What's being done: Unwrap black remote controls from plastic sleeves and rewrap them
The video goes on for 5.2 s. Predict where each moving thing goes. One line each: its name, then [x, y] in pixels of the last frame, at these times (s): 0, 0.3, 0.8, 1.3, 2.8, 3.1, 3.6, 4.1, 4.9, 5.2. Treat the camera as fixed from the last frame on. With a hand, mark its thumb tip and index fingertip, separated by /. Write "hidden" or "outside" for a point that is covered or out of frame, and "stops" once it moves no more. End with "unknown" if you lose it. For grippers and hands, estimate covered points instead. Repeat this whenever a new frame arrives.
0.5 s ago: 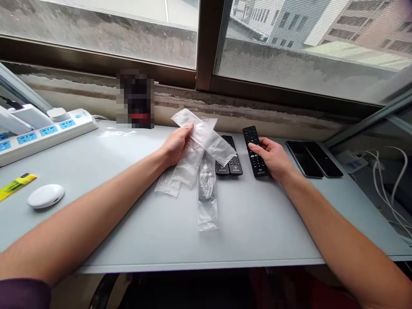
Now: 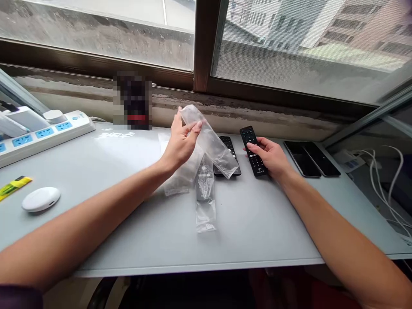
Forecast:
black remote control: [254, 151] [257, 145] [255, 138] [256, 141] [256, 135] [256, 138] [255, 139] [246, 146] [252, 142] [258, 139]
clear plastic sleeve: [202, 130] [201, 126] [200, 127] [198, 133] [196, 134] [196, 137] stops
right hand: [246, 142]/[248, 142] [257, 132]/[254, 141] [258, 133]/[251, 135] [262, 129]/[250, 139] [260, 132]/[252, 132] [249, 146]/[256, 134] [250, 145]/[251, 135] [246, 146]/[242, 143] [255, 133]/[249, 140] [258, 135]/[251, 138]

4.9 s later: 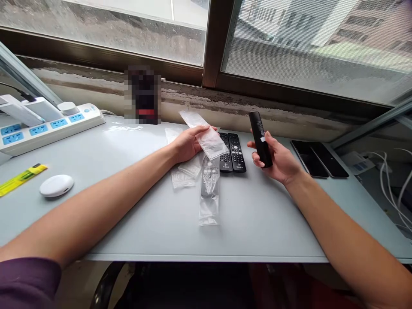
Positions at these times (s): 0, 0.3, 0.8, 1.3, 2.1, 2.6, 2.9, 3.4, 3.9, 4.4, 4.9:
black remote control: [260, 140] [266, 137] [270, 131] [266, 134] [265, 135] [272, 136] [265, 134] [263, 133] [263, 131] [263, 139] [249, 142]
right hand: [263, 131]/[257, 138] [267, 133]/[259, 136] [276, 125]/[263, 127] [271, 127]/[265, 131] [272, 129]/[263, 131] [270, 129]/[268, 134] [270, 131]/[268, 132] [263, 135]/[265, 131] [266, 134]/[265, 130] [265, 134]/[262, 137] [249, 143]/[246, 134]

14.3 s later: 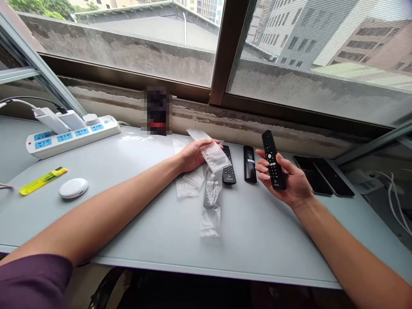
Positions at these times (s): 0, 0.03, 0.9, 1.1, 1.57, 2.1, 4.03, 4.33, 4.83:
black remote control: [273, 160] [273, 159] [275, 156] [277, 152] [279, 150] [272, 159] [244, 165] [242, 168] [241, 169]
clear plastic sleeve: [210, 149] [210, 149] [209, 149] [210, 149] [210, 149] [208, 150] [202, 138] [197, 138] [198, 139]
left hand: [213, 140]/[219, 143] [213, 140]/[219, 143] [214, 140]/[219, 142] [214, 141]/[219, 142] [213, 140]/[219, 142] [212, 140]/[218, 140] [211, 135]/[208, 134] [219, 140]/[215, 142] [223, 146]/[223, 143]
right hand: [274, 152]/[265, 150] [273, 152]/[265, 150] [279, 149]/[275, 155] [283, 147]/[275, 150] [284, 149]/[273, 144] [261, 164]/[272, 151] [249, 166]/[250, 163] [245, 169]/[245, 167] [248, 168]/[247, 166]

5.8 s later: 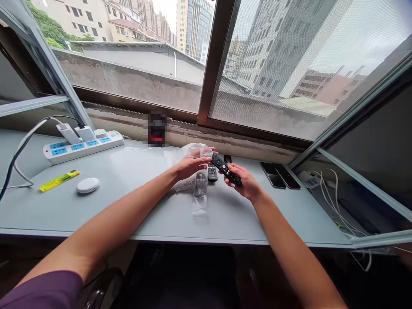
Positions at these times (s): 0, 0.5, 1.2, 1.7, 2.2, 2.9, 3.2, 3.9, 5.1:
black remote control: [225, 170] [226, 172] [223, 169] [213, 159] [208, 161] [193, 155] [198, 151] [210, 165] [214, 165]
clear plastic sleeve: [195, 152] [193, 152] [201, 152] [199, 151] [197, 155] [199, 155] [200, 152] [211, 166] [214, 167]
left hand: [212, 159]/[215, 150] [211, 158]/[215, 151] [215, 162]/[217, 152] [216, 161]/[216, 153] [215, 166]/[217, 158] [214, 157]/[215, 155] [202, 145]/[202, 146] [213, 152]/[213, 156] [218, 162]/[210, 147]
right hand: [227, 167]/[225, 168] [225, 167]/[224, 169] [226, 166]/[223, 169] [225, 165]/[227, 165] [225, 163]/[226, 165] [226, 165]/[220, 165] [234, 159]/[235, 159] [221, 172]/[217, 181] [217, 176]/[218, 186]

